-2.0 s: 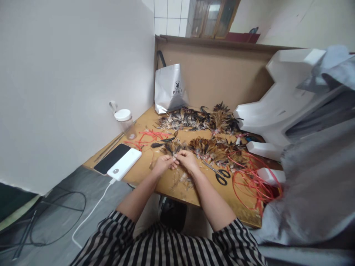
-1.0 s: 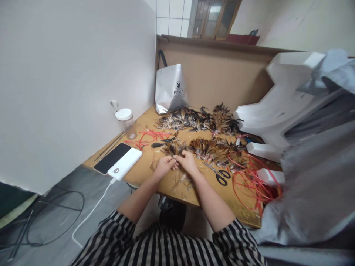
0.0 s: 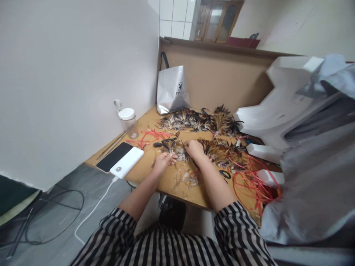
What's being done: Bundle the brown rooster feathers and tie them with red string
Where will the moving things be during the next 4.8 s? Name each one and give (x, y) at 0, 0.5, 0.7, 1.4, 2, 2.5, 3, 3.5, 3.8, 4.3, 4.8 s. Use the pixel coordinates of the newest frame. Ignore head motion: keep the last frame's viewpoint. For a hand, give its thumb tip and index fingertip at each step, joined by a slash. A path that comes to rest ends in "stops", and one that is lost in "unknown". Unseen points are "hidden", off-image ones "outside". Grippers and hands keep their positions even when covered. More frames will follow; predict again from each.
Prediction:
right hand: (187, 147)/(186, 149) (177, 151)/(177, 152) (177, 152)/(177, 153) (187, 146)/(185, 146) (186, 150)/(185, 151) (186, 150)/(186, 151) (186, 148)/(188, 149) (182, 149)/(183, 150) (183, 148)/(184, 150) (190, 146)/(192, 148) (183, 150)/(184, 152)

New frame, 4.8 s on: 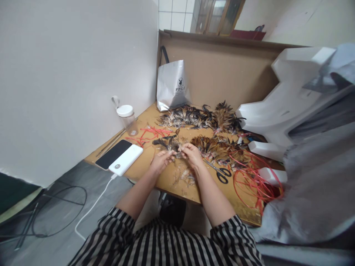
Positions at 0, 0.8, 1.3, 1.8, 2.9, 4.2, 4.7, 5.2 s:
left hand: (172, 153)/(174, 152) (174, 154)/(175, 154) (175, 154)/(176, 155) (175, 154)/(176, 156) (174, 154)/(175, 156) (177, 155)/(177, 159) (176, 155)/(178, 160) (179, 159)/(178, 163)
right hand: (182, 148)/(183, 149) (176, 152)/(176, 152) (176, 150)/(177, 151) (175, 150)/(176, 152) (180, 148)/(181, 150) (176, 152)/(177, 153) (176, 151)/(177, 153) (174, 155)/(177, 157)

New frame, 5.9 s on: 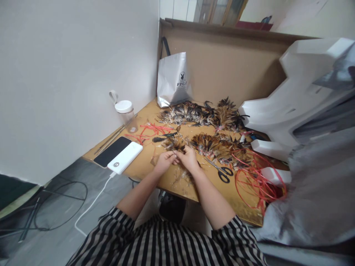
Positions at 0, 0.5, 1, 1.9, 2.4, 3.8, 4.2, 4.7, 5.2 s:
small bunch of brown rooster feathers: (175, 146) (175, 145) (172, 143) (171, 144) (169, 143) (165, 142) (167, 142) (165, 141) (171, 143)
left hand: (178, 156)/(179, 157) (177, 155)/(178, 157) (173, 151)/(176, 152) (174, 151)/(177, 151) (171, 150)/(173, 150) (166, 150)/(168, 148) (167, 149)/(168, 148) (167, 149)/(168, 147) (172, 150)/(173, 148)
right hand: (176, 151)/(178, 153) (175, 151)/(178, 153) (174, 154)/(174, 150) (174, 154)/(173, 151) (189, 145)/(188, 143) (190, 142)/(190, 141) (184, 145)/(185, 144) (176, 150)/(175, 149) (173, 153)/(175, 156)

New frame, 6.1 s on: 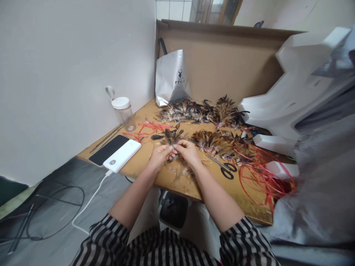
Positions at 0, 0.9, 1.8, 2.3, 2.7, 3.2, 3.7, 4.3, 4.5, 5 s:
small bunch of brown rooster feathers: (172, 138) (171, 138) (165, 138) (162, 137) (170, 141) (170, 140) (170, 140) (169, 140) (168, 139) (171, 142)
left hand: (174, 148)/(175, 150) (175, 149)/(176, 153) (170, 146)/(171, 146) (166, 144)/(166, 143) (173, 151)/(175, 148) (173, 151)/(174, 151) (175, 150)/(175, 153) (173, 149)/(172, 151) (172, 149)/(171, 150) (175, 151)/(175, 154)
right hand: (174, 145)/(177, 147) (174, 145)/(177, 146) (178, 157)/(177, 157) (179, 153)/(179, 155) (176, 145)/(176, 147) (175, 147)/(175, 148) (174, 146)/(176, 147) (177, 144)/(177, 145) (182, 141)/(181, 141) (179, 142)/(178, 142)

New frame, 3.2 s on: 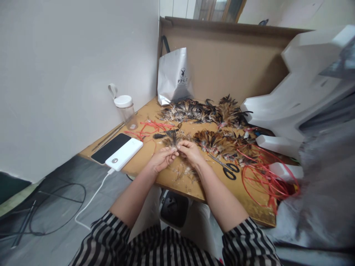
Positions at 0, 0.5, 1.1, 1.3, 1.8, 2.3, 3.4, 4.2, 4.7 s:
right hand: (177, 146)/(178, 147) (177, 145)/(178, 147) (180, 143)/(180, 144) (185, 140)/(184, 141) (182, 142)/(181, 142) (187, 142)/(186, 142) (178, 144)/(179, 147) stops

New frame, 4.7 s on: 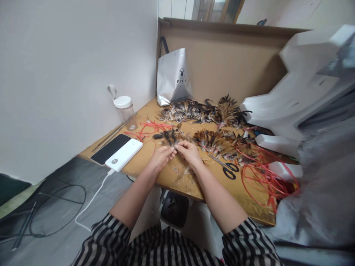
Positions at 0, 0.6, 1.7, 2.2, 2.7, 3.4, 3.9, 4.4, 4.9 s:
small bunch of brown rooster feathers: (171, 139) (173, 140) (175, 142) (175, 141) (161, 135) (167, 138) (173, 140) (172, 139) (168, 138)
left hand: (175, 149)/(175, 151) (179, 152)/(178, 158) (181, 154)/(180, 160) (180, 153)/(180, 154) (169, 143)/(170, 143) (170, 146)/(171, 144) (174, 151)/(175, 150) (173, 150)/(174, 149) (172, 148)/(173, 148)
right hand: (176, 146)/(176, 147) (178, 148)/(179, 150) (175, 150)/(181, 153) (176, 148)/(180, 151) (177, 151)/(177, 152) (182, 143)/(183, 144) (183, 141)/(185, 142) stops

